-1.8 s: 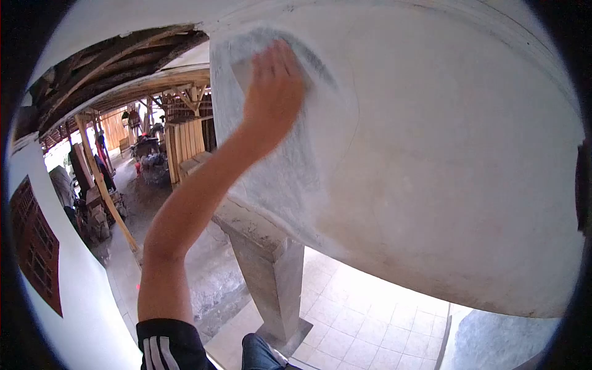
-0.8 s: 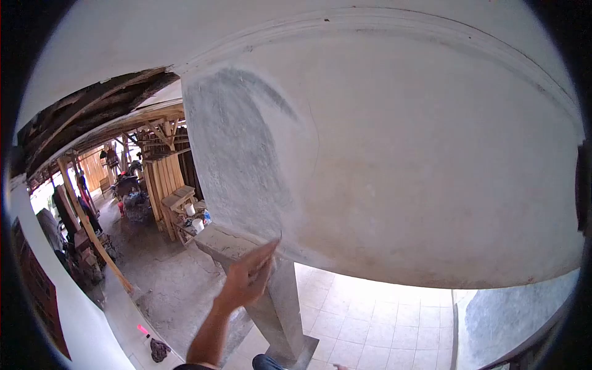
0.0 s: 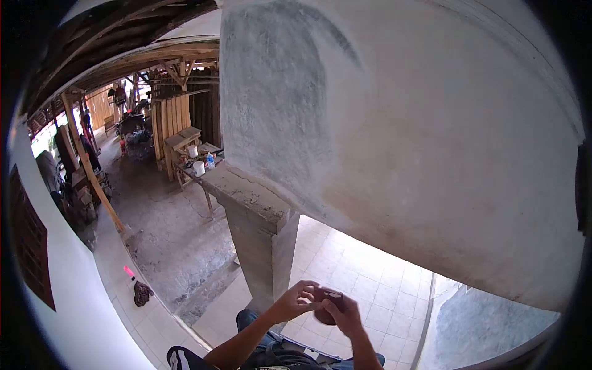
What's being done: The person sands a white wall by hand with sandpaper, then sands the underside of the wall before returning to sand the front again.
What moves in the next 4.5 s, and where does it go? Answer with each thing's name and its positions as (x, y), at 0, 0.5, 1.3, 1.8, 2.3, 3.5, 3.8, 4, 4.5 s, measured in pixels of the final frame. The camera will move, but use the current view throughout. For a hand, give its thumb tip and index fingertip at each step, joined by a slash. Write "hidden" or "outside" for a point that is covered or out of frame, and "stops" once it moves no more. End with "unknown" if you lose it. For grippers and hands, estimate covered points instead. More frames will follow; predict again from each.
folded brown sandpaper: (327, 306) (381, 129) (340, 61) (345, 76) (350, 79) (342, 81) (346, 91) (322, 54) (320, 72)
left hand: (319, 304)/(317, 288) (310, 296)/(310, 293) (324, 313)/(322, 308) (305, 272)/(305, 266) (244, 217)/(251, 217) (256, 207)/(243, 209) stops
right hand: (326, 302)/(325, 294) (378, 149)/(364, 126) (331, 78)/(325, 56) (330, 90)/(328, 64) (334, 89)/(326, 63) (327, 88)/(321, 61) (323, 95)/(323, 70) (309, 71)/(306, 45) (304, 79)/(298, 53)

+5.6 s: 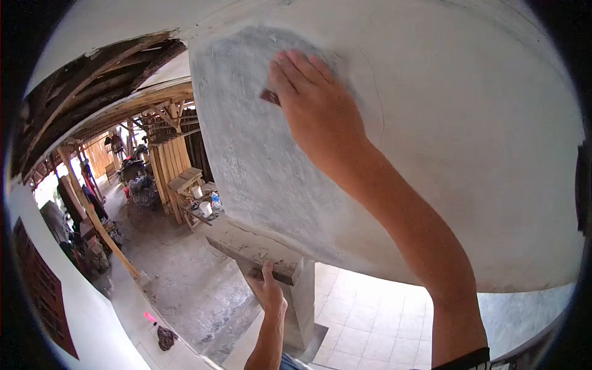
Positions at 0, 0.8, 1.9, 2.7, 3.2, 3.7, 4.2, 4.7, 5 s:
folded brown sandpaper: (300, 81) (313, 85) (315, 76) (317, 68) (349, 126) (339, 122) (294, 65) (323, 99) (356, 137)
right hand: (298, 106)/(284, 75) (303, 116)/(296, 83) (302, 106)/(295, 74) (306, 102)/(293, 70) (321, 136)/(313, 101) (312, 135)/(300, 105) (280, 87)/(271, 60) (305, 121)/(290, 88) (332, 147)/(320, 116)

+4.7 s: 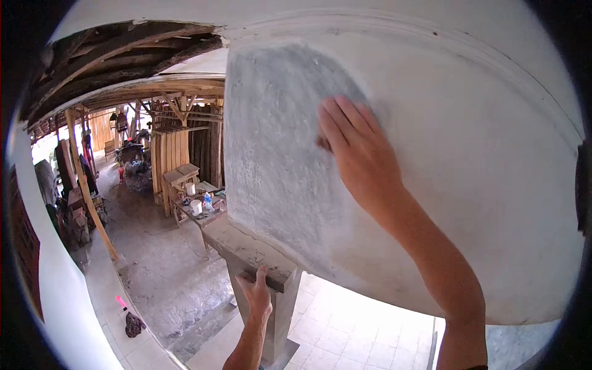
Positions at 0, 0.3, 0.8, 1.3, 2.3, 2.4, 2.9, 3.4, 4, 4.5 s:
folded brown sandpaper: (352, 127) (373, 164) (377, 143) (369, 144) (318, 93) (326, 123) (361, 297) (353, 361) outside (325, 368)
left hand: (264, 268)/(248, 264) (265, 267)/(247, 260) (264, 267)/(246, 260) (265, 268)/(248, 261) (262, 268)/(248, 262) (262, 268)/(247, 263) (261, 270)/(250, 268) (312, 353)/(310, 348) (326, 366)/(321, 363) (327, 367)/(322, 362)
right hand: (332, 142)/(326, 112) (351, 169)/(347, 141) (355, 157)/(356, 124) (353, 167)/(350, 133) (301, 115)/(302, 90) (305, 139)/(306, 112) (354, 308)/(351, 290) (358, 355)/(355, 353) outside/(336, 368) outside/(347, 364)

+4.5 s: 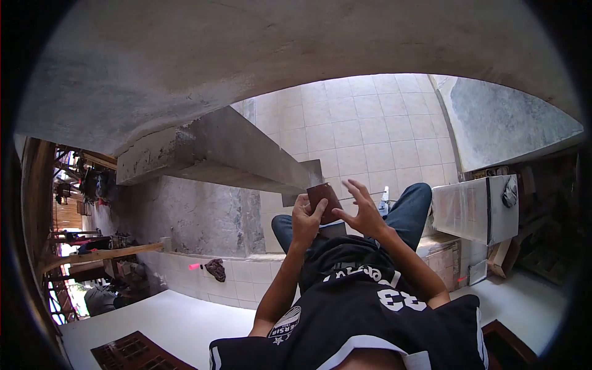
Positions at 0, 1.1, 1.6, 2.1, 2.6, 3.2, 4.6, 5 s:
left hand: (324, 200)/(317, 196) (331, 205)/(327, 188) (333, 202)/(320, 191) (312, 203)/(316, 195) (314, 200)/(324, 192) (323, 203)/(330, 197) unknown
right hand: (336, 210)/(346, 182) (341, 204)/(352, 203) (337, 218)/(334, 210) (338, 210)/(330, 216) (330, 220)/(335, 217) (337, 210)/(332, 206) (350, 222)/(351, 211) (350, 229)/(352, 221)

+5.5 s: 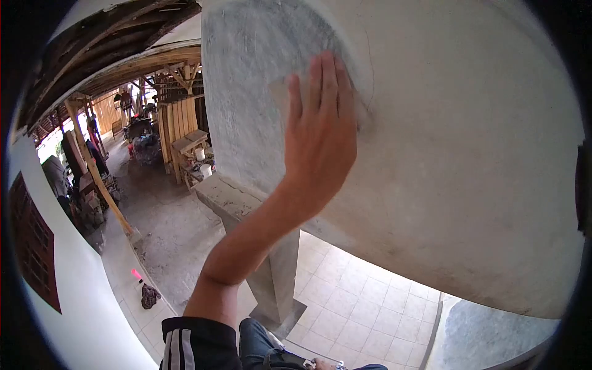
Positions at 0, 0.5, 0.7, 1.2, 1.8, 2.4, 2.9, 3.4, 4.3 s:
folded brown sandpaper: (319, 100) (321, 118) (320, 115) (318, 93) (319, 137) (321, 142) (319, 135) (312, 100) (307, 92)
left hand: (338, 125)/(337, 83) (346, 126)/(337, 84) (356, 115)/(340, 78) (360, 103)/(344, 70) (359, 139)/(346, 109) (356, 144)/(346, 117) (348, 137)/(339, 107) (343, 108)/(329, 79) (339, 104)/(327, 72)

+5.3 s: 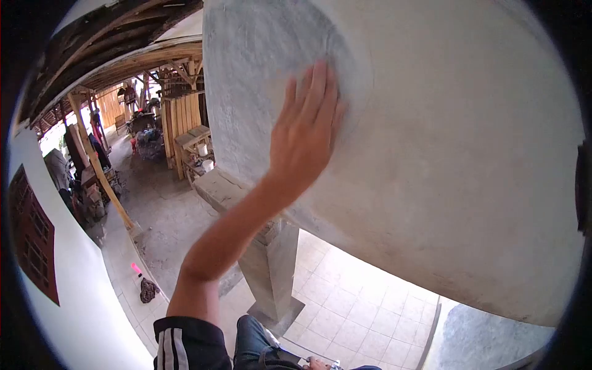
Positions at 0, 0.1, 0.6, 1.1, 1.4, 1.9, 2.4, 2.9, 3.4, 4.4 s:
folded brown sandpaper: (305, 100) (302, 146) (302, 137) (300, 119) (298, 138) (299, 123) (297, 64) (299, 112) (296, 124) (292, 104)
left hand: (340, 108)/(332, 75) (338, 159)/(330, 132) (331, 145)/(326, 120) (328, 120)/(319, 94) (327, 142)/(325, 114) (333, 123)/(321, 95) (328, 75)/(323, 54) (328, 109)/(319, 81) (329, 128)/(319, 101) (327, 101)/(313, 70)
right hand: (303, 367)/(307, 361) (301, 365)/(306, 359) (302, 364)/(308, 358) (302, 366)/(309, 359) (301, 366)/(308, 359) (303, 364)/(307, 359) (301, 369)/(309, 362) (301, 367)/(308, 360) (307, 359)/(314, 347) (485, 225)/(490, 216)

